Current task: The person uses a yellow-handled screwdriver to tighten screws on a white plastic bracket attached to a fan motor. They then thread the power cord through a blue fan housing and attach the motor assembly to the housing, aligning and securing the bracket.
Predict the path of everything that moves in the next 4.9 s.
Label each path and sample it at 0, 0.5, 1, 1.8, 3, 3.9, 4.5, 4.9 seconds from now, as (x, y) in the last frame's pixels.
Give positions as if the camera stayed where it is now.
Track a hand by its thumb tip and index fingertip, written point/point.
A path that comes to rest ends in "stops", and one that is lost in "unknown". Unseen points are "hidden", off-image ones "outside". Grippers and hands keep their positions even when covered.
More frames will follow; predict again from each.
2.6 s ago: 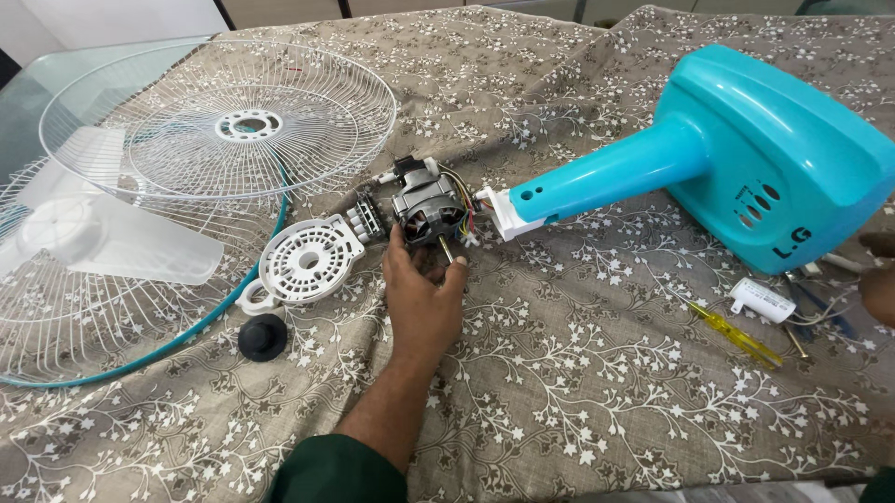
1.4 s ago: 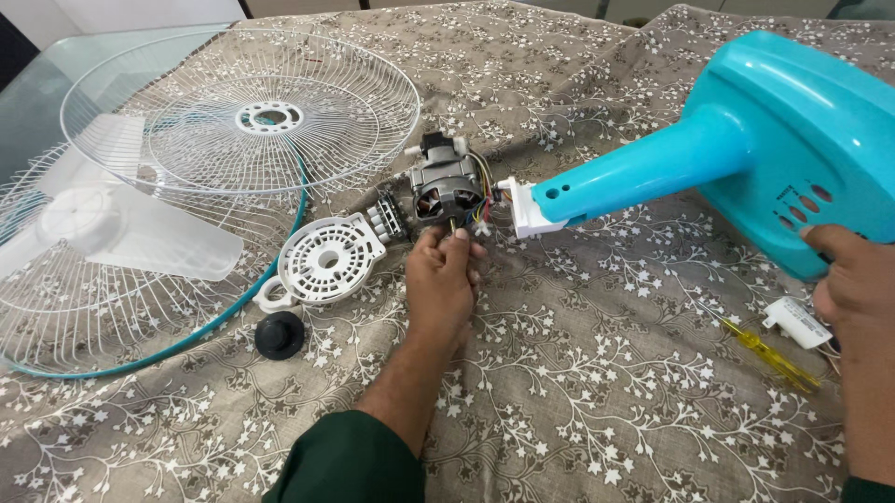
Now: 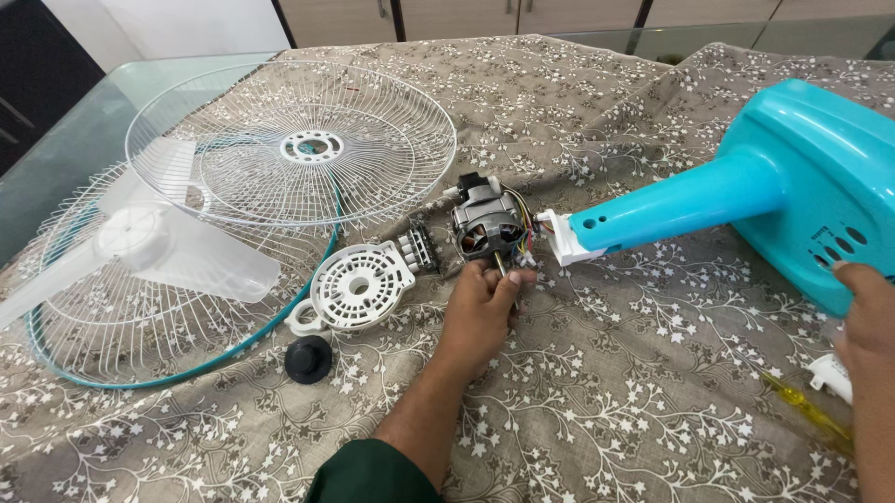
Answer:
left hand: (514, 274)/(508, 272) (525, 315)/(495, 278) (420, 435)/(394, 363) (383, 411)/(367, 362) (408, 406)/(388, 334) (627, 409)/(608, 326) (634, 400)/(615, 321) (637, 404)/(616, 324)
right hand: (836, 269)/(842, 259) (848, 280)/(860, 264) (489, 479)/(461, 388) (434, 424)/(436, 364) (432, 410)/(431, 358) (672, 389)/(684, 318) (682, 432)/(677, 349) outside

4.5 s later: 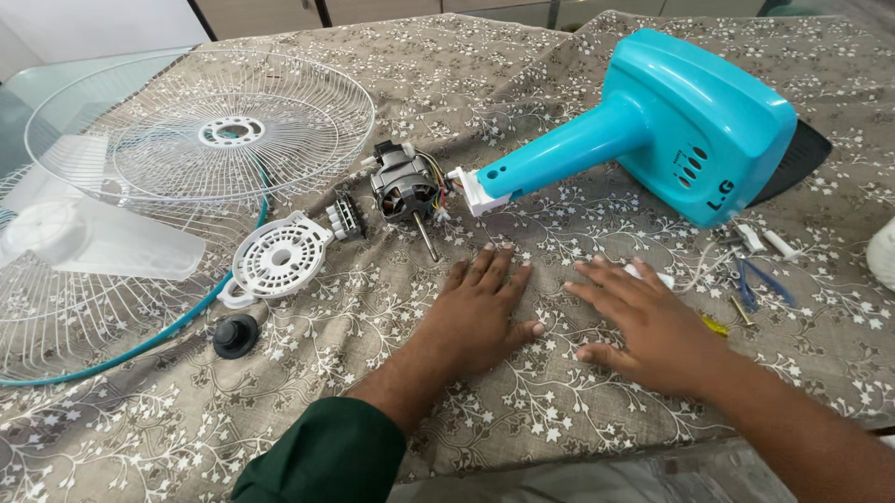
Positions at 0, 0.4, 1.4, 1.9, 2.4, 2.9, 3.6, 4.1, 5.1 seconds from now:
blue fan housing: (660, 123) (660, 123) (660, 123) (660, 123) (660, 123) (655, 136) stops
long metal screw: (740, 310) (740, 310) (740, 310) (687, 276) (511, 196) (458, 131) (468, 142) (472, 144) (471, 133)
left hand: (541, 326)/(524, 262) (543, 329)/(524, 264) (536, 328)/(521, 264) (526, 317)/(517, 275) (507, 221)/(498, 199) (512, 220)/(507, 192) (513, 215)/(511, 193) (515, 217)/(510, 190) (484, 191)/(490, 183)
right hand: (583, 349)/(576, 278) (790, 241)/(796, 223) (750, 328)/(776, 327) (707, 288)/(708, 278) (544, 216)/(549, 213) (495, 159)/(498, 143) (503, 172)/(499, 153) (504, 176)/(501, 165) (505, 164)/(514, 155)

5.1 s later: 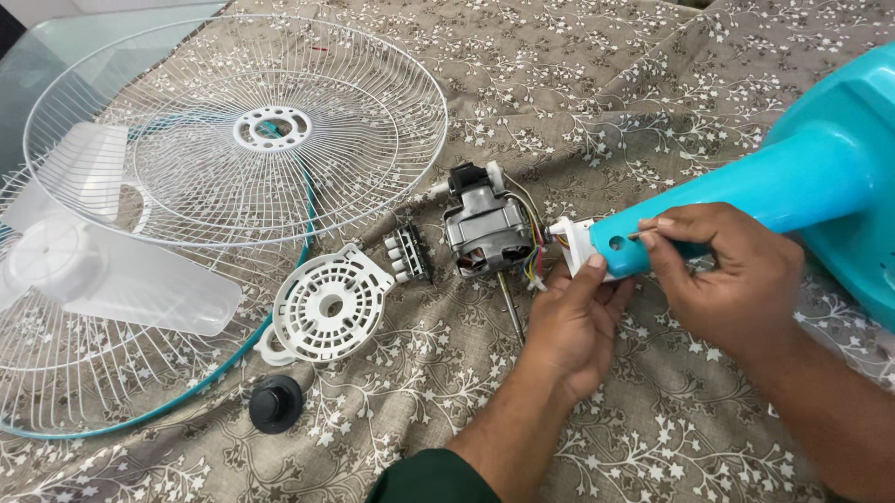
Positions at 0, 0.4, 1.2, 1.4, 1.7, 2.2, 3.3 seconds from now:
blue fan housing: (825, 170) (816, 147) (823, 169) (827, 173) (835, 186) (852, 203) (862, 202)
gray fan motor: (485, 229) (488, 249) (494, 246) (492, 246) (488, 250) stops
long metal screw: (639, 233) (641, 241) (671, 209) (672, 210) (676, 216) (677, 223) (674, 230)
left hand: (599, 258)/(604, 241) (606, 267)/(599, 241) (608, 268)/(603, 243) (599, 264)/(608, 254) (592, 260)/(600, 250) (594, 259)/(608, 254) (594, 266)/(611, 261)
right hand: (644, 235)/(662, 228) (646, 244)/(666, 239) (641, 306)/(629, 211) (644, 296)/(630, 216) (645, 286)/(635, 219) (639, 288)/(633, 223) (640, 305)/(632, 226)

